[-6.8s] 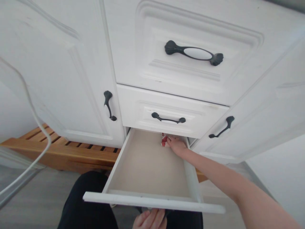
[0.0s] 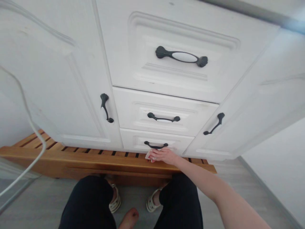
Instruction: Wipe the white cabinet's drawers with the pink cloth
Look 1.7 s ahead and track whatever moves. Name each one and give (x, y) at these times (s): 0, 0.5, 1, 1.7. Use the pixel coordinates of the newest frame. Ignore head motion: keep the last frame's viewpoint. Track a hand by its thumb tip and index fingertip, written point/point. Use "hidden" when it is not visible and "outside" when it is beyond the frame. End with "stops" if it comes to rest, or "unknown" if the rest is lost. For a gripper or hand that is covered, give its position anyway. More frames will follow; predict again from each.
pink and red patterned cloth: (152, 155) (193, 161) (181, 202) (175, 213)
right hand: (158, 156)/(151, 158) (196, 164)/(189, 159) (189, 195)/(184, 191) (189, 227)/(182, 209)

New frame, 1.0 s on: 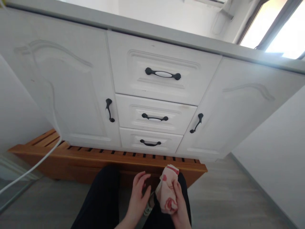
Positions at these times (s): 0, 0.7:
pink and red patterned cloth: (168, 188) (160, 191)
left hand: (149, 187)/(150, 178) (160, 206)/(157, 188)
right hand: (175, 182)/(172, 180) (168, 197)/(166, 188)

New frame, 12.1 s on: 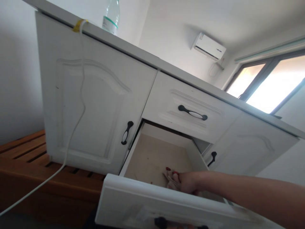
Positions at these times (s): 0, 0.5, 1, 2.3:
pink and red patterned cloth: hidden (135, 162) (97, 171) (212, 224)
white drawer with black handle: hidden hidden (180, 212) (176, 165)

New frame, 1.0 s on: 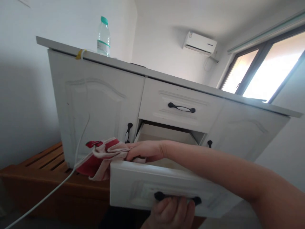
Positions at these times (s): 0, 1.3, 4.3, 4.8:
pink and red patterned cloth: (105, 157) (211, 203) (144, 128) (150, 149)
white drawer with black handle: (175, 190) (172, 155) (169, 141) (169, 141)
left hand: (190, 206)/(190, 204) (176, 166)/(181, 160) unknown
right hand: (126, 163)/(112, 159) (220, 211)/(209, 201) (140, 137)/(139, 125) (155, 154)/(147, 149)

